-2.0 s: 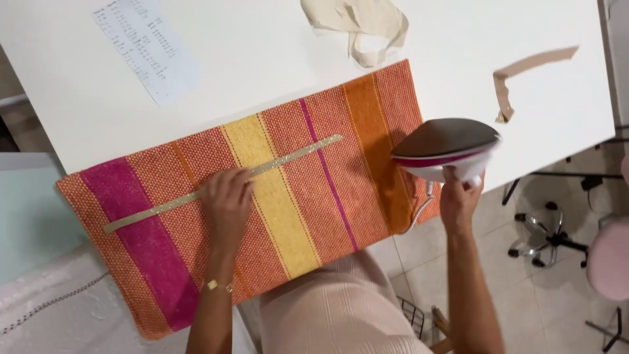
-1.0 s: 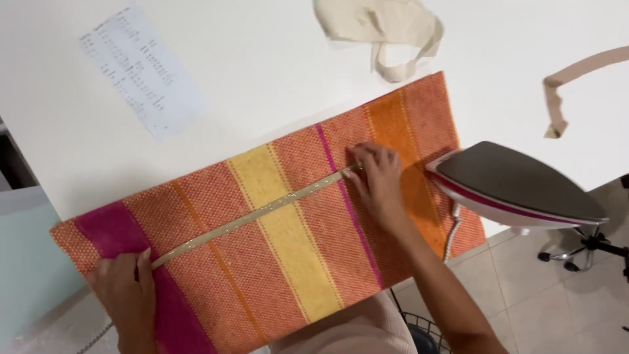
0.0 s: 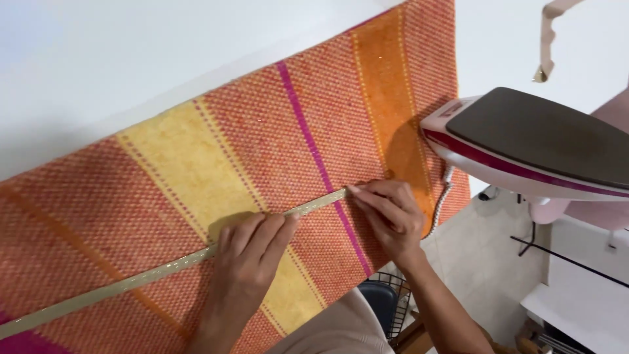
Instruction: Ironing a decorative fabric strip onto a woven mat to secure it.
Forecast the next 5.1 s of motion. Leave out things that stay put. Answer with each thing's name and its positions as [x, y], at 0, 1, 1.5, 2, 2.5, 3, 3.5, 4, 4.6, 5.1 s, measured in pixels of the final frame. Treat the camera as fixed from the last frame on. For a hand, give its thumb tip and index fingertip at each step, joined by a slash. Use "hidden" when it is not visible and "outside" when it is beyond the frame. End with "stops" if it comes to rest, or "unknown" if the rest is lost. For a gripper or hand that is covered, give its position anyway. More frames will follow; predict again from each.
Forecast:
white and magenta iron: [536, 148] [536, 148] [536, 148] [536, 148] [536, 148] [536, 148] [536, 148] [536, 148] [479, 151] [433, 154]
long glittery gold fabric strip: [189, 261] [199, 255] [199, 254] [198, 253] [197, 253] [197, 253] [198, 254] [199, 257] [200, 257] [208, 254]
left hand: [285, 234]/[294, 216] [309, 206]/[306, 195] [307, 202]/[314, 190] [305, 203]/[320, 187] [287, 209]/[322, 186] [290, 209]/[322, 186] [282, 208]/[330, 183] [277, 209]/[330, 186] [283, 211]/[331, 184] [285, 211]/[324, 185]
right hand: [360, 200]/[357, 189] [338, 186]/[339, 174] [345, 186]/[342, 178] [346, 190]/[343, 182] [350, 188]/[343, 179] [349, 192]/[345, 181] [350, 192]/[346, 182] [489, 204]/[528, 186] [502, 200]/[496, 158] [456, 198]/[452, 168]

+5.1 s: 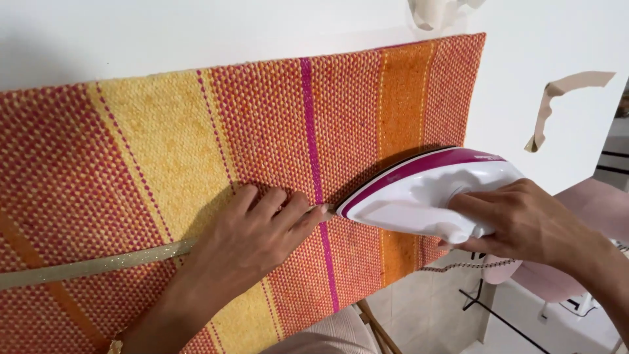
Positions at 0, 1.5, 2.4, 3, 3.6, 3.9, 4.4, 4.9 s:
white and magenta iron: [437, 195] [418, 174] [408, 168] [401, 164] [393, 163] [390, 161] [385, 161] [381, 160]
long glittery gold fabric strip: [167, 252] [159, 252] [154, 250] [152, 250] [150, 250] [149, 250] [137, 253] [142, 253]
left hand: [269, 220]/[318, 201] [286, 218]/[299, 204] [273, 215]/[279, 211] [275, 218]/[278, 211] [266, 222]/[271, 205] [266, 216]/[270, 204] [246, 223]/[249, 207] [241, 222]/[250, 205]
right hand: [449, 245]/[450, 213] [437, 225]/[437, 189] [435, 223]/[433, 185] [428, 220]/[429, 183] [423, 218]/[418, 178] [422, 217]/[417, 176] [417, 217]/[412, 177] [413, 214]/[411, 176]

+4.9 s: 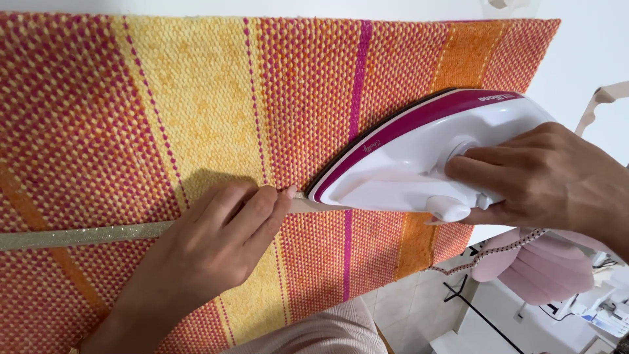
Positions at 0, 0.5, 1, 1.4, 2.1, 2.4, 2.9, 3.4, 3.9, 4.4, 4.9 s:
white and magenta iron: [432, 153] [428, 152] [427, 151] [427, 150] [427, 150] [427, 150] [427, 149] [426, 149] [419, 148] stops
long glittery gold fabric strip: [165, 229] [168, 228] [164, 229] [161, 229] [154, 230] [152, 230] [151, 230] [150, 230] stops
left hand: [273, 204]/[286, 187] [281, 210]/[283, 189] [265, 210]/[277, 195] [263, 207]/[273, 195] [263, 207]/[272, 196] [261, 204]/[271, 192] [261, 205]/[271, 191] [264, 206]/[272, 192] [260, 204]/[270, 192] [255, 204]/[263, 198] [253, 208]/[262, 196]
right hand: [457, 216]/[457, 174] [451, 215]/[455, 174] [447, 214]/[451, 171] [449, 215]/[449, 169] [444, 214]/[450, 172] [445, 211]/[450, 170] [445, 214]/[450, 171] [443, 212]/[451, 172] [437, 210]/[447, 173] [436, 207]/[446, 170] [437, 212]/[445, 171]

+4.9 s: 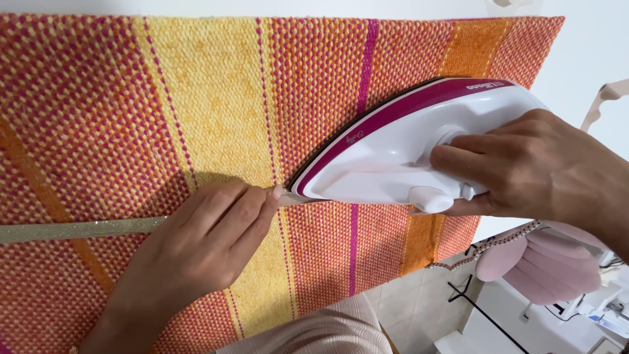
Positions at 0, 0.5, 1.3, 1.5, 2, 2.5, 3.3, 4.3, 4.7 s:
white and magenta iron: [420, 144] [420, 143] [417, 143] [411, 144] [412, 145] [409, 143] [403, 143] [400, 142] [392, 143]
long glittery gold fabric strip: [160, 223] [160, 224] [159, 224] [158, 225] [177, 220] stops
left hand: [262, 202]/[271, 191] [260, 200]/[271, 190] [259, 203]/[269, 194] [257, 202]/[267, 198] [229, 210]/[232, 199] [226, 211]/[243, 189] [220, 213]/[239, 188] stops
right hand: [441, 208]/[448, 167] [439, 207]/[445, 167] [433, 208]/[442, 168] [426, 207]/[434, 169] [433, 212]/[439, 168] [434, 210]/[435, 167] [422, 212]/[428, 165] [417, 210]/[422, 166] [404, 214]/[414, 166]

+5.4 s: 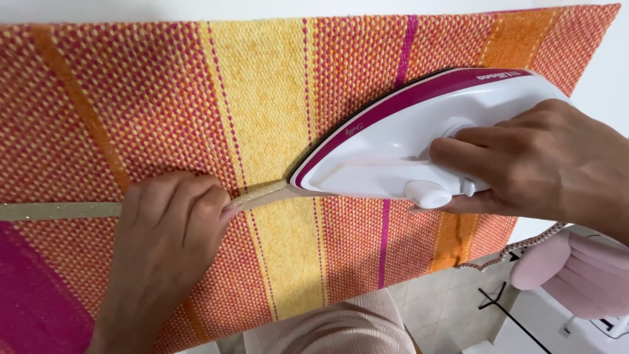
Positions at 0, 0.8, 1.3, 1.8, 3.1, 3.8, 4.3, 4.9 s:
white and magenta iron: [427, 136] [426, 135] [429, 136] [427, 136] [415, 135] [416, 135] [411, 134] [408, 134]
long glittery gold fabric strip: [231, 205] [211, 184] [217, 191] stops
left hand: [242, 200]/[222, 199] [222, 245]/[236, 213] [259, 192]/[265, 182] [256, 195]/[266, 180] [235, 191]/[242, 185] [224, 191]/[244, 175] [232, 193]/[244, 175] [230, 191]/[244, 175]
right hand: [433, 200]/[447, 158] [439, 204]/[443, 158] [442, 211]/[459, 164] [442, 208]/[460, 163] [427, 208]/[441, 163] [431, 211]/[450, 163] [420, 208]/[449, 163] [419, 209]/[439, 161]

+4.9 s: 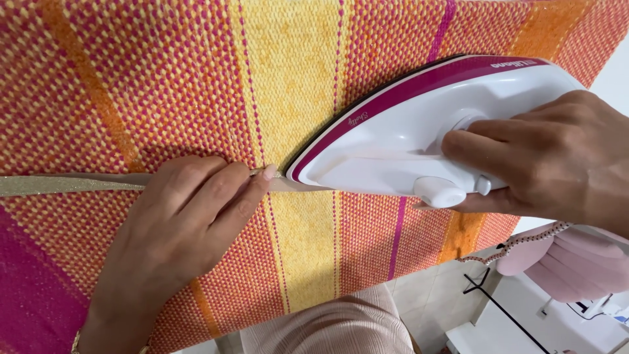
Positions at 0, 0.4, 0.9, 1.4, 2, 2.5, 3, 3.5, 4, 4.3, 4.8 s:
white and magenta iron: [434, 127] [434, 127] [426, 127] [422, 126] [419, 125] [420, 126] [413, 124] stops
left hand: [251, 183]/[267, 167] [253, 182]/[265, 170] [243, 182]/[259, 167] [233, 183]/[257, 167] [234, 188]/[252, 165] [219, 186]/[240, 169] [216, 187]/[240, 173] [219, 185]/[239, 173] [222, 191]/[237, 171] [201, 187]/[222, 164] [180, 184]/[178, 176]
right hand: [445, 204]/[465, 156] [441, 202]/[464, 153] [432, 202]/[459, 155] [423, 197]/[454, 154] [416, 195]/[452, 154] [418, 197]/[445, 151] [410, 193]/[446, 154] [413, 197]/[446, 151] [414, 194]/[437, 146] [415, 197]/[442, 148] [412, 199]/[444, 150]

